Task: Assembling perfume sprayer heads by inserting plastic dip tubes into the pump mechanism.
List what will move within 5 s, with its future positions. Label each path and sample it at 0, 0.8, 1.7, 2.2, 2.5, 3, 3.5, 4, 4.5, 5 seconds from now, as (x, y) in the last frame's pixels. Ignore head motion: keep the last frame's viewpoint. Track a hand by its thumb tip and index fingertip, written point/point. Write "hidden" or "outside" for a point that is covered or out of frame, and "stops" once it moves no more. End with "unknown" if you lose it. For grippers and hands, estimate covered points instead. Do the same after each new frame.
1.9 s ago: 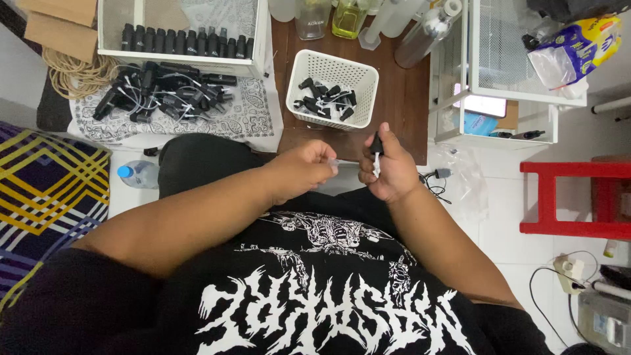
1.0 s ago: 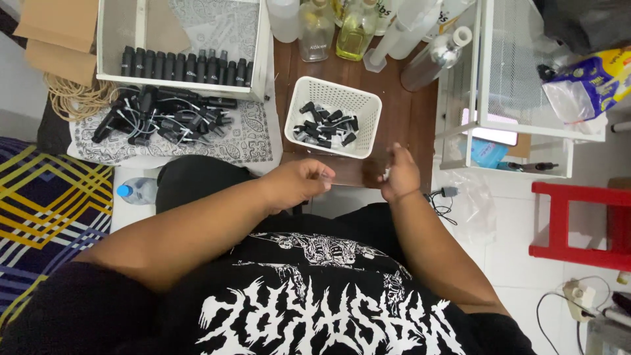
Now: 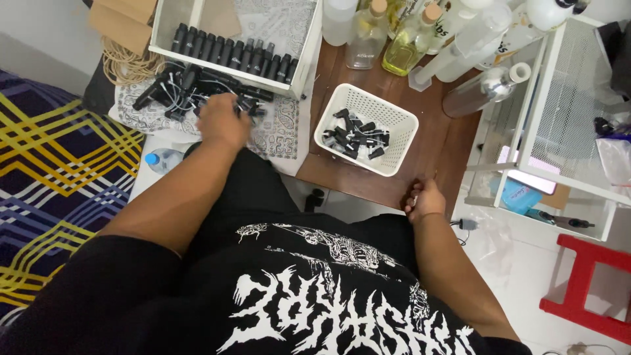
crumpled white tissue: (414, 202) (407, 216) (405, 249) (403, 287) (365, 311) (390, 269) (356, 249) (351, 254) (351, 248) (347, 246)
black sprayer head: hidden hidden hidden (308, 230) (332, 254) (333, 242) (335, 222) (331, 226) (328, 221) (323, 219)
small clear plastic cap: hidden hidden hidden (417, 245) (368, 274) (343, 260) (341, 239) (338, 246) (333, 239) (334, 240)
left hand: (244, 114)/(235, 101) (240, 114)/(239, 103) (325, 251)/(320, 235) (313, 266)/(315, 236) (355, 290)/(349, 259) (352, 261)/(350, 246) (341, 249)/(344, 227) (340, 262)/(343, 234) (338, 250)/(338, 223) (340, 258)/(336, 229)
right hand: (420, 180)/(415, 187) (396, 185)/(395, 197) (326, 248)/(339, 260) (431, 260)/(401, 236) (384, 289)/(350, 262) (389, 266)/(398, 242) (348, 255)/(358, 242) (349, 252)/(352, 252) (358, 253)/(353, 240) (358, 253)/(358, 241)

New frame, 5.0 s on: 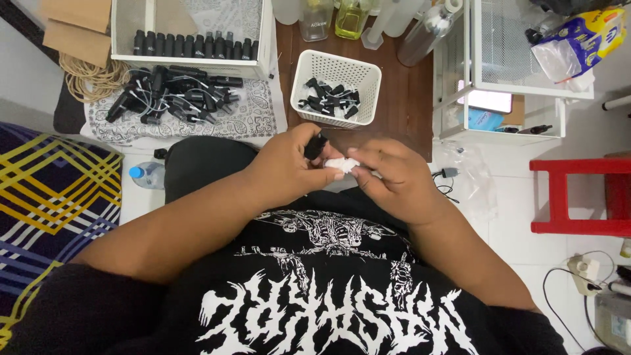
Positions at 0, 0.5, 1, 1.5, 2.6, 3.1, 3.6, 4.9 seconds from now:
black sprayer head: (314, 147) (318, 146) (307, 149) (309, 139) (314, 147) (318, 171) (313, 142) (318, 161)
small clear plastic cap: (329, 164) (333, 159) (340, 159) (344, 155) (342, 156) (342, 163) (340, 156) (342, 155)
left hand: (339, 177)/(329, 155) (346, 176)/(336, 143) (343, 168)/(326, 159) (344, 159)/(324, 149) (348, 173)/(336, 142) (348, 169)/(328, 169) (342, 161)/(329, 144) (344, 161)/(330, 159)

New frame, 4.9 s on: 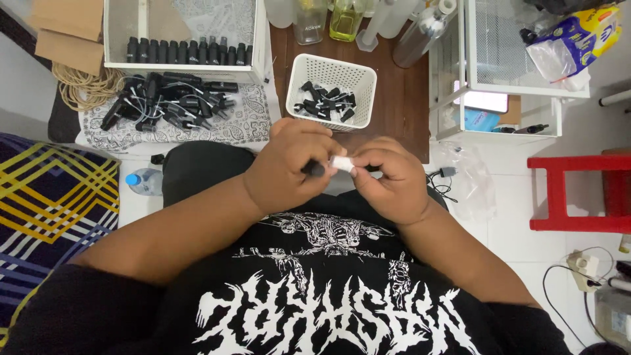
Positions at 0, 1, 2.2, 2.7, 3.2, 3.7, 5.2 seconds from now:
crumpled white tissue: (343, 164) (345, 167) (340, 159) (341, 161) (362, 138) (370, 133) (376, 144)
black sprayer head: (314, 169) (318, 174) (308, 148) (310, 151) (276, 95) (280, 79) (308, 137)
small clear plastic cap: (337, 162) (339, 165) (334, 157) (335, 157) (307, 101) hidden hidden
thin plastic dip tube: hidden hidden hidden hidden hidden (299, 99) (354, 148)
left hand: (340, 167)/(325, 166) (344, 173)/(330, 170) (337, 163)/(320, 156) (340, 161)/(325, 155) (306, 99)/(290, 100) (280, 78)/(295, 81) (334, 147)/(324, 134)
right hand: (349, 166)/(354, 164) (351, 168)/(356, 163) (347, 166)/(349, 156) (344, 165)/(344, 163) (367, 142)/(374, 135) (375, 139)/(369, 125) (375, 146)/(372, 140)

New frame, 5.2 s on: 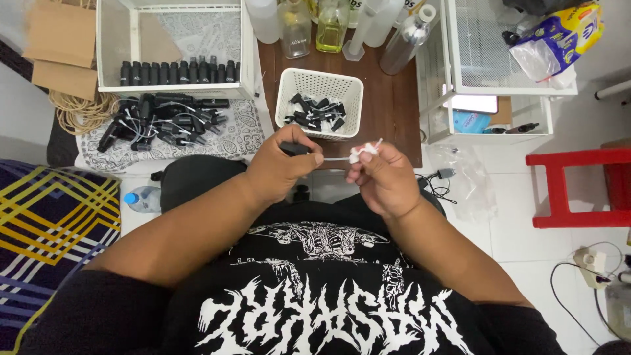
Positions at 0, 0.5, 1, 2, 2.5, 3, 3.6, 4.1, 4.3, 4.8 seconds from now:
crumpled white tissue: (362, 153) (351, 142) (339, 161) (338, 161) (387, 143) (331, 167) (333, 129) (316, 122) (308, 136) (323, 168)
black sprayer head: (295, 150) (284, 143) (303, 175) (303, 170) (284, 159) (276, 147) (268, 135) (295, 142) (296, 142) (318, 162)
thin plastic dip tube: (340, 159) (333, 143) (353, 152) (356, 148) (334, 146) (338, 146) (304, 130) hidden hidden hidden
left hand: (321, 158)/(310, 147) (315, 144)/(301, 131) (328, 171)/(322, 169) (327, 166)/(320, 163) (307, 156)/(301, 151) (310, 154)/(317, 154) (262, 129)/(275, 125) (290, 142)/(295, 131) (290, 141)/(291, 137) (313, 172)/(313, 166)
right hand: (361, 155)/(358, 149) (352, 148)/(350, 145) (340, 157)/(337, 158) (341, 150)/(338, 154) (392, 126)/(387, 138) (322, 146)/(328, 160) (325, 111)/(328, 119) (322, 132)/(316, 122) (310, 154)/(303, 136) (317, 174)/(318, 172)

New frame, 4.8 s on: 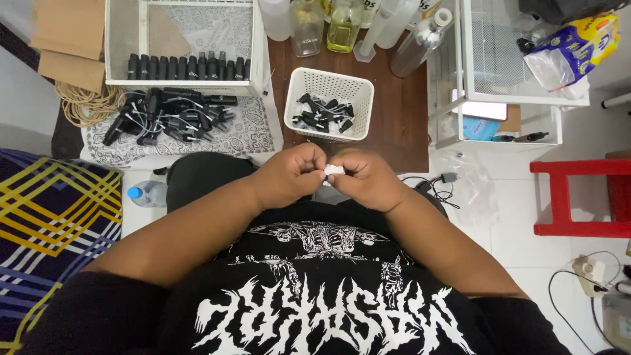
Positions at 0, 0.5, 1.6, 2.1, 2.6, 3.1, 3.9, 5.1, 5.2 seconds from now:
crumpled white tissue: (333, 172) (380, 189) (375, 181) (368, 189) (375, 177) (359, 178) (352, 179) (330, 192) (326, 190)
black sprayer head: (329, 166) (362, 198) (362, 189) (362, 193) (364, 169) (348, 173) (342, 172) (321, 175) (319, 169)
left hand: (322, 176)/(323, 170) (372, 211)/(374, 194) (366, 197)/(363, 178) (366, 204)/(370, 186) (353, 188)/(347, 157) (344, 187)/(344, 169) (340, 189)/(338, 166) (326, 185)/(325, 160) (315, 176)/(314, 160)
right hand: (327, 178)/(329, 176) (370, 194)/(373, 193) (372, 189)/(365, 165) (348, 201)/(342, 163) (352, 172)/(354, 159) (335, 177)/(337, 168) (328, 180)/(330, 166) (304, 201)/(309, 156) (309, 203)/(318, 150)

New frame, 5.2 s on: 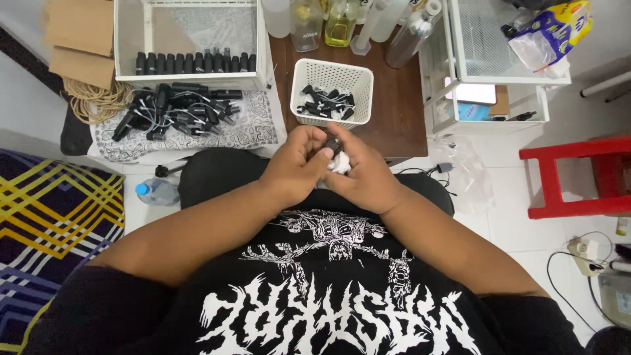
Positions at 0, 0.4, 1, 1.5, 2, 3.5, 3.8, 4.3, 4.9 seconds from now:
crumpled white tissue: (339, 163) (359, 149) (327, 152) (341, 148) (351, 144) (365, 161) (372, 157) (384, 151) (386, 152)
black sprayer head: (331, 145) (314, 147) (317, 152) (326, 152) (330, 146) (364, 151) (328, 104) hidden hidden
left hand: (328, 151)/(325, 139) (311, 149)/(313, 137) (309, 145)/(320, 145) (318, 141)/(328, 147) (343, 139)/(344, 148) (357, 156)/(357, 154) (334, 117)/(329, 100) (204, 116)/(183, 96) (209, 120)/(210, 102)
right hand: (324, 176)/(330, 125) (364, 158)/(362, 139) (331, 158)/(326, 140) (330, 159)/(333, 157) (350, 144)/(363, 165) (360, 162)/(360, 166) (369, 153)/(366, 154) (381, 147)/(382, 147) (384, 147)/(386, 149)

